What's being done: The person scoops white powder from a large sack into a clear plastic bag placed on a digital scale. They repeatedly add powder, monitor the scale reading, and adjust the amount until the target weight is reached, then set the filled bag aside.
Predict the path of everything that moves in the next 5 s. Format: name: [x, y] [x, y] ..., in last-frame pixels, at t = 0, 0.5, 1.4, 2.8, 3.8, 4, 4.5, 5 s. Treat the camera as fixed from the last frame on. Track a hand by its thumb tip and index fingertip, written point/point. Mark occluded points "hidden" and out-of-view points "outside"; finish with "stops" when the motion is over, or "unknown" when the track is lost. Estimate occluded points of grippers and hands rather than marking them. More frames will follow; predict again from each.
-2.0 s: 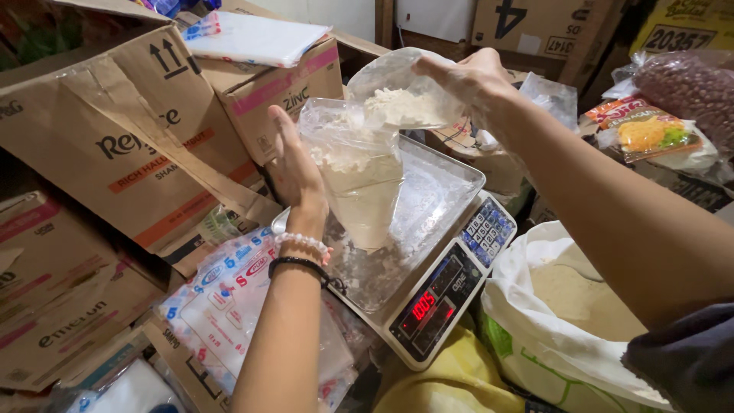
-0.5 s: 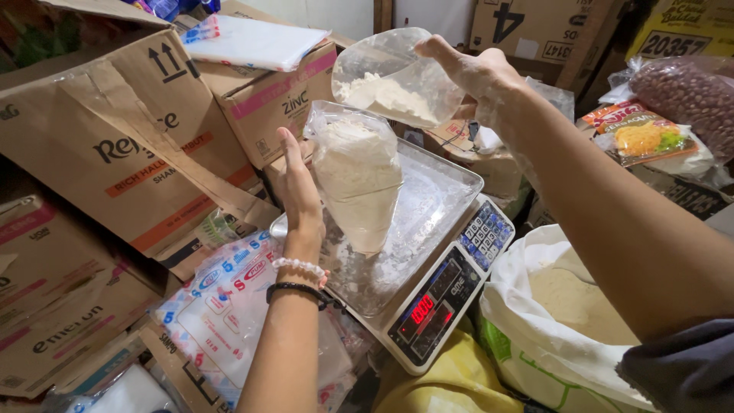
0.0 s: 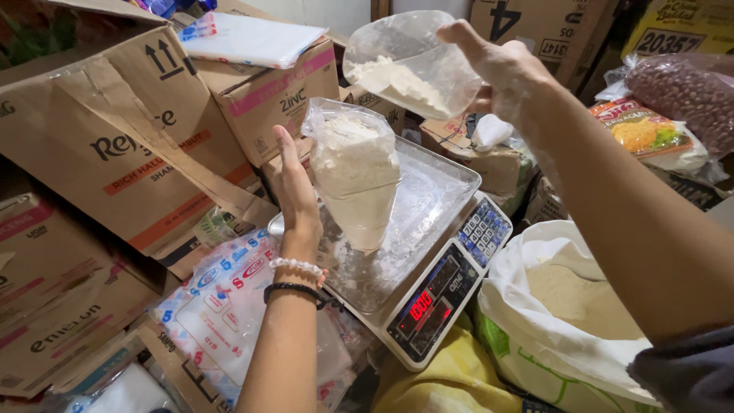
translucent plastic scoop: [411, 64] [515, 96] [599, 298] hidden hidden hidden hidden hidden
left hand: [275, 132]/[317, 137] [272, 132]/[310, 137] [273, 131]/[310, 138] [290, 123]/[318, 133] [316, 112]/[319, 129] [322, 120]/[313, 121] [285, 84]/[291, 89] [270, 80]/[279, 79]
right hand: [441, 34]/[464, 65] [556, 83]/[562, 96] [634, 275]/[628, 280] [417, 119]/[413, 138] [375, 113]/[378, 122] [376, 110]/[375, 109] [395, 64]/[391, 68] [403, 53]/[396, 54]

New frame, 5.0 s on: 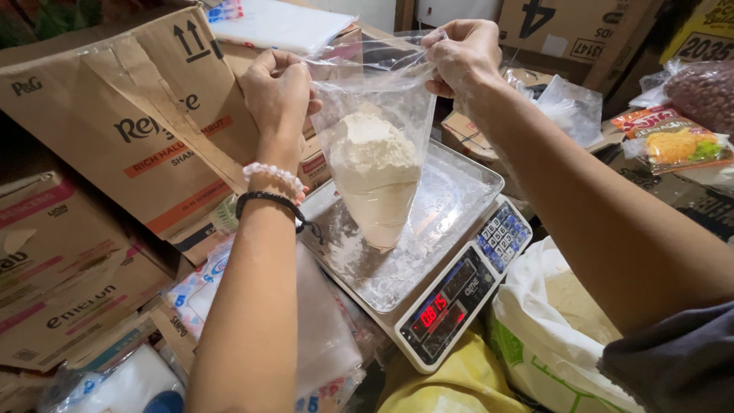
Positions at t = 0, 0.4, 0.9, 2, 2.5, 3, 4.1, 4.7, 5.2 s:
clear plastic bag of white powder: [375, 166] [374, 165] [374, 165] [372, 164] [373, 163] [373, 163] [378, 176] [376, 181] [393, 197]
left hand: [297, 68]/[306, 67] [298, 64]/[296, 61] [290, 44]/[281, 36] [268, 25]/[270, 27] [336, 79]/[262, 29] [356, 85]/[313, 61] [353, 53]/[368, 68] [371, 96]/[366, 45] [416, 143]/[353, 95]
right hand: [433, 45]/[426, 46] [454, 35]/[438, 19] [458, 27]/[441, 13] [447, 1]/[446, 9] outside/[453, 10] [452, 17]/[465, 16] [353, 149]/[361, 92] [363, 103]/[351, 108] [352, 81]/[357, 104]

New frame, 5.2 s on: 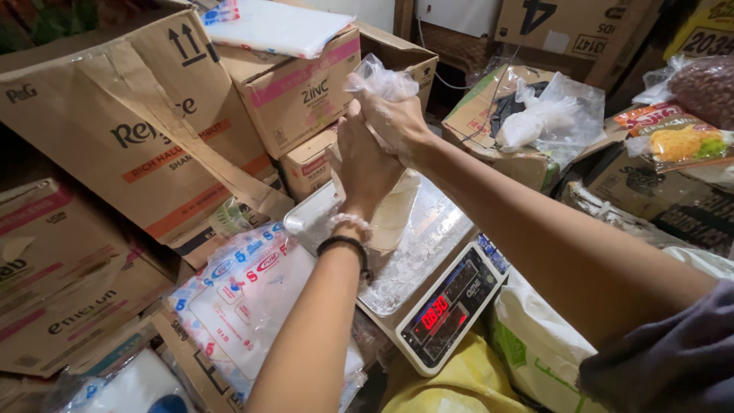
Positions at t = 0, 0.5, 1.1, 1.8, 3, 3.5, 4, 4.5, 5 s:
clear plastic bag of white powder: [392, 197] [396, 200] [390, 204] [341, 186] [339, 181] [340, 180] [330, 188] [338, 182] [386, 207]
left hand: [415, 144]/[351, 96] [398, 131]/[376, 123] [373, 134]/[359, 132] [379, 120]/[370, 119] [365, 101]/[364, 101] [372, 107]/[369, 108] [368, 120]/[371, 132] [382, 114]/[382, 128] [376, 115]/[373, 119]
right hand: [351, 82]/[356, 105] [342, 73]/[360, 92] [333, 73]/[353, 106] [342, 88]/[358, 140] [334, 89]/[335, 135] [339, 71]/[349, 126] [345, 90]/[361, 150] [356, 95]/[371, 164] [352, 78]/[368, 138]

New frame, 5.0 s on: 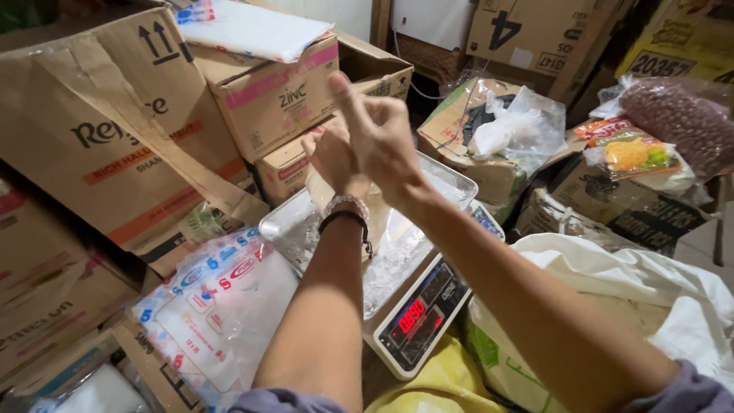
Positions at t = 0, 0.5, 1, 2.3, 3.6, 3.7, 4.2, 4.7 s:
clear plastic bag of white powder: [372, 212] [376, 202] [372, 208] [375, 204] [360, 196] stops
left hand: [361, 122]/[357, 125] [380, 142]/[387, 151] [371, 148]/[373, 152] [366, 158]/[369, 155] [362, 113]/[373, 147] [364, 122]/[370, 143] [354, 102]/[372, 88] [353, 143]/[354, 143]
right hand: [342, 85]/[355, 144] [349, 49]/[365, 74] [369, 128]/[373, 120] [350, 131]/[382, 127] [383, 122]/[388, 115] [373, 114]/[372, 108] [370, 113]/[374, 109] [373, 116]/[375, 119]

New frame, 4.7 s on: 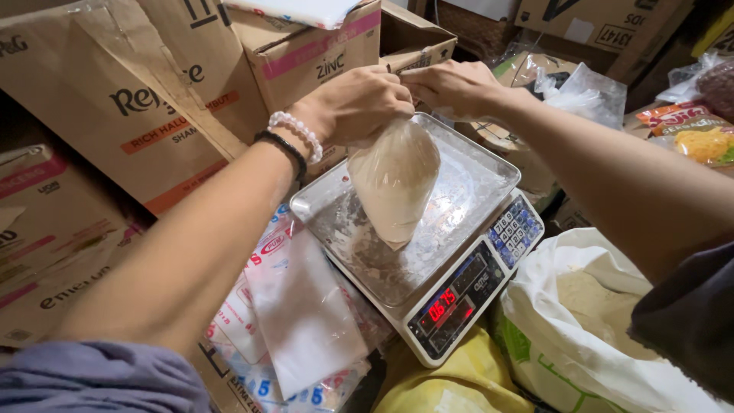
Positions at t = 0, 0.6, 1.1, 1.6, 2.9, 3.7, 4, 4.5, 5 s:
clear plastic bag of white powder: [393, 179] [395, 161] [380, 166] [376, 181] [388, 175] [386, 168] stops
left hand: [392, 119]/[393, 119] [397, 103]/[387, 110] [407, 105]/[386, 116] [390, 118]/[380, 123] [390, 124]/[394, 123] [373, 115]/[388, 111] [383, 115]/[385, 110] stops
right hand: [414, 90]/[415, 93] [408, 98]/[402, 100] [406, 106]/[403, 127] [397, 122]/[383, 139] [398, 129]/[403, 103] [396, 107]/[399, 94] stops

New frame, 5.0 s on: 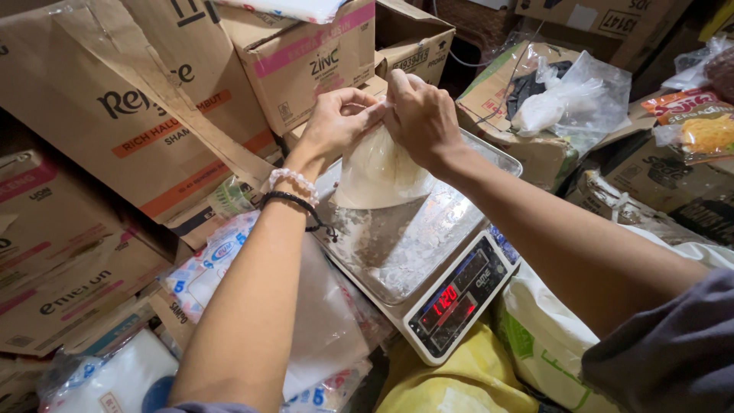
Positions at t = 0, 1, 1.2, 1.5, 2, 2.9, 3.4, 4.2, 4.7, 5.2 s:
clear plastic bag of white powder: [380, 170] [379, 171] [387, 169] [396, 171] [399, 171] [404, 170] [407, 168] [394, 165] [389, 162] [394, 168]
left hand: [379, 108]/[378, 109] [377, 81]/[384, 95] [386, 72]/[393, 89] [394, 73]/[391, 83] [383, 91]/[388, 79] [401, 89]/[391, 94] [395, 106]/[396, 104] [342, 120]/[352, 107] [327, 149]/[356, 141] [332, 157]/[361, 145]
right hand: [386, 102]/[397, 94] [385, 122]/[390, 113] [386, 109]/[404, 110] [397, 95]/[403, 98] [390, 91]/[400, 87] [394, 81]/[395, 81] [384, 79]/[394, 83] [365, 114]/[401, 119] [384, 97]/[399, 120] [395, 98]/[400, 118]

